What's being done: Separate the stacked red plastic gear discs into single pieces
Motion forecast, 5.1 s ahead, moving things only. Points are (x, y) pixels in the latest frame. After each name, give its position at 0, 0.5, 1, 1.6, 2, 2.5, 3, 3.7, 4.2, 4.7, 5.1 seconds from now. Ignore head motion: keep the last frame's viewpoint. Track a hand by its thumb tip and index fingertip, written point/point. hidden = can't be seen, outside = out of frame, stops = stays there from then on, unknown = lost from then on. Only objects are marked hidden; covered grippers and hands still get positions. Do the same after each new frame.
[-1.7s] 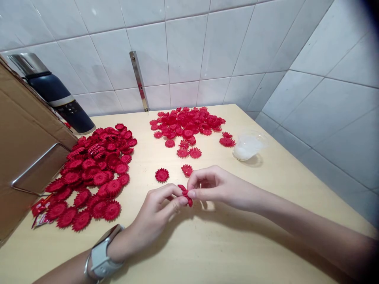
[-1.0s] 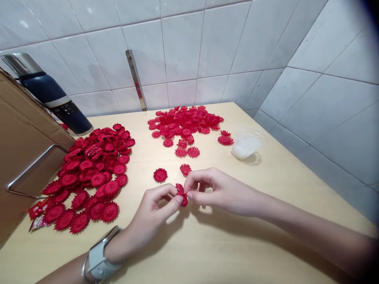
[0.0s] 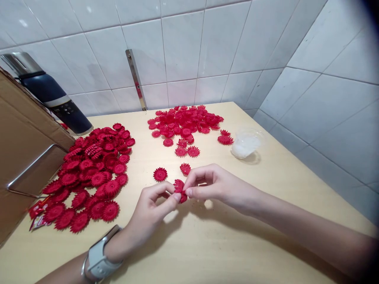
stack of red gear discs: (180, 191) (181, 189) (181, 183) (179, 186) (182, 194) (183, 193) (182, 195) (183, 194) (181, 190) stops
left hand: (182, 194)/(182, 202) (181, 193)/(182, 199) (175, 187)/(174, 194) (181, 191)/(181, 200) (184, 197)/(186, 206) (184, 199)/(185, 207) (185, 201)/(186, 209) (184, 197)/(185, 205) (182, 196)/(184, 202) stops
right hand: (185, 193)/(188, 196) (185, 198)/(188, 198) (196, 166)/(202, 169) (178, 198)/(189, 200) (185, 194)/(189, 197) (189, 199)/(193, 199) (181, 199)/(189, 200) (188, 201)/(192, 198) (182, 192)/(190, 198) (186, 193)/(187, 197) (185, 194)/(189, 198)

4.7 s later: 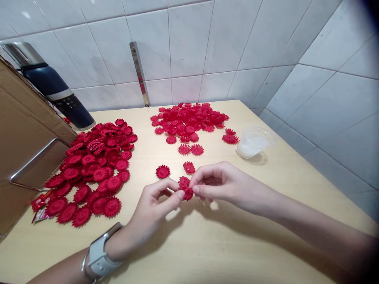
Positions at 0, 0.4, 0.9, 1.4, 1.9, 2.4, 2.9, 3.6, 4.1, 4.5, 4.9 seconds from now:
stack of red gear discs: (186, 189) (186, 189) (189, 190) (187, 186) (193, 198) (194, 200) (195, 201) (194, 197) (194, 201) (193, 196) (197, 197)
red gear disc: hidden hidden (203, 175) (157, 155) stops
left hand: (186, 191)/(186, 200) (186, 194)/(185, 201) (185, 194)/(183, 202) (189, 193)/(190, 199) (195, 203)/(197, 212) (197, 203)/(198, 213) (198, 203)/(198, 214) (193, 198)/(192, 211) (199, 205)/(196, 214) (195, 203)/(193, 213) (195, 206)/(194, 216)
right hand: (191, 192)/(191, 196) (190, 193)/(194, 197) (212, 172)/(216, 175) (190, 187)/(190, 191) (195, 200)/(198, 208) (200, 200)/(204, 211) (197, 208)/(203, 209) (199, 199)/(197, 208) (199, 202)/(201, 214) (201, 205)/(201, 209) (199, 217)/(205, 214)

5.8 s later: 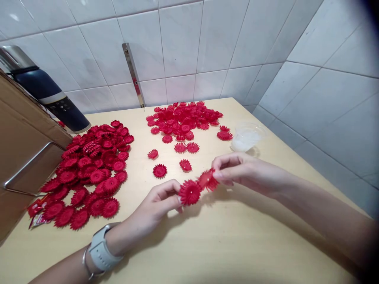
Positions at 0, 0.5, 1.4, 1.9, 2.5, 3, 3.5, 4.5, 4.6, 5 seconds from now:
red gear disc: (208, 180) (195, 160) stops
red gear disc: hidden hidden hidden (199, 142) (181, 142) stops
red gear disc: hidden hidden hidden hidden hidden hidden hidden (202, 177) (209, 159) (192, 150)
left hand: (189, 200)/(187, 203) (191, 199)/(190, 206) (190, 198)/(189, 205) (187, 195)/(185, 202) (194, 199)/(195, 207) (195, 203)/(195, 202) (192, 199)/(191, 204) (189, 197)/(190, 202) (189, 197)/(190, 201) (192, 201)/(190, 206)
right hand: (210, 178)/(220, 180) (190, 206)/(196, 206) (194, 200)/(199, 202) (212, 154)/(210, 151) (192, 201)/(194, 203) (191, 197)/(196, 201) (190, 196)/(193, 201) (205, 171)/(208, 180) (211, 159)/(212, 168) (192, 203)/(195, 207)

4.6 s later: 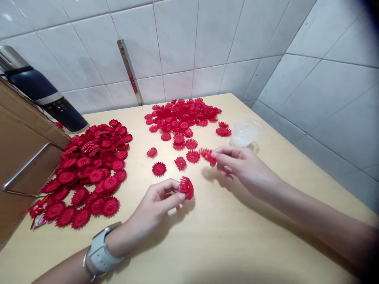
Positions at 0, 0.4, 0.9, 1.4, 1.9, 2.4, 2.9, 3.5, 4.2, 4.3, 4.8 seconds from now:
stack of red gear discs: (187, 188) (187, 192) (191, 197) (188, 191) (188, 193) (189, 191) (189, 195) (188, 189) (195, 203) (191, 197) (188, 194)
red gear disc: (208, 155) (190, 147) stops
left hand: (188, 194)/(189, 198) (191, 198)/(189, 203) (192, 199)/(194, 201) (191, 203)/(189, 205) (192, 196)/(194, 206) (191, 197)/(193, 204) (196, 206)/(195, 202) (191, 195)/(189, 200) (197, 205)/(196, 204) (196, 205)/(197, 204) (193, 202)/(198, 205)
right hand: (210, 155)/(210, 165) (191, 200)/(194, 204) (190, 200)/(195, 206) (190, 205)/(195, 202) (189, 199)/(193, 203) (193, 192)/(193, 200) (195, 205)/(198, 211) (212, 150)/(222, 159) (190, 195)/(197, 201) (190, 195)/(198, 201) (191, 197)/(196, 203)

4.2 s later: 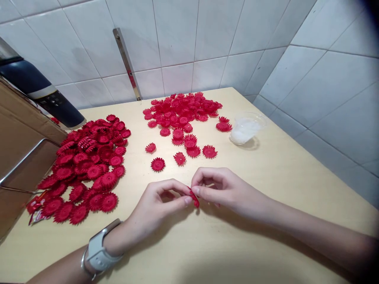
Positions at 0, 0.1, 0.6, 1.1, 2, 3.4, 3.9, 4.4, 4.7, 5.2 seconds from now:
stack of red gear discs: (194, 198) (190, 192) (187, 189) (190, 196) (188, 189) (186, 184) (169, 161) (168, 156) hidden hidden
dark red stack of gear discs: (158, 164) (158, 164) (158, 164) (158, 164) (158, 164) (158, 164) (158, 164) (158, 164) (158, 164) (181, 166)
red gear disc: (179, 159) (179, 159) (179, 159) (179, 159) (179, 159) (179, 159) (179, 159) (170, 159) hidden hidden
red gear disc: (150, 148) (150, 148) (150, 148) (150, 148) (150, 148) (150, 148) (151, 145) (152, 143) (158, 130) hidden
left hand: (196, 200)/(195, 199) (195, 200)/(196, 199) (192, 197)/(197, 200) (191, 192)/(193, 192) (190, 193)/(190, 193) (185, 187)/(185, 191) (153, 149)/(154, 147) (160, 141)/(160, 135) (163, 131)/(164, 125) (181, 167)/(185, 165)
right hand: (189, 190)/(196, 195) (189, 190)/(197, 196) (190, 192)/(195, 198) (193, 192)/(196, 197) (191, 193)/(201, 198) (197, 169)/(195, 147) (208, 116)/(201, 99) (166, 152)/(163, 146) (179, 126)/(179, 122) (187, 168)/(192, 174)

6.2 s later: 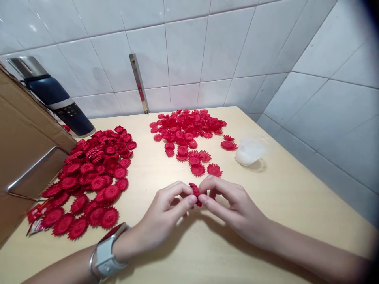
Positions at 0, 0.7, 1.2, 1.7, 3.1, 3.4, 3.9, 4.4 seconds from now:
dark red stack of gear discs: (195, 194) (195, 202) (194, 202) (194, 204) (192, 201) (201, 192) (210, 182) (205, 206)
left hand: (197, 197)/(199, 209) (198, 203)/(194, 221) (197, 205)/(195, 218) (196, 207)/(193, 221) (198, 207)/(193, 222) (189, 203)/(187, 214) (184, 201)/(180, 213) (188, 206)/(175, 207)
right hand: (200, 199)/(200, 206) (198, 204)/(205, 209) (199, 205)/(199, 212) (198, 209)/(201, 215) (204, 210)/(209, 219) (217, 197)/(225, 206) (229, 188)/(233, 195) (222, 211)/(223, 221)

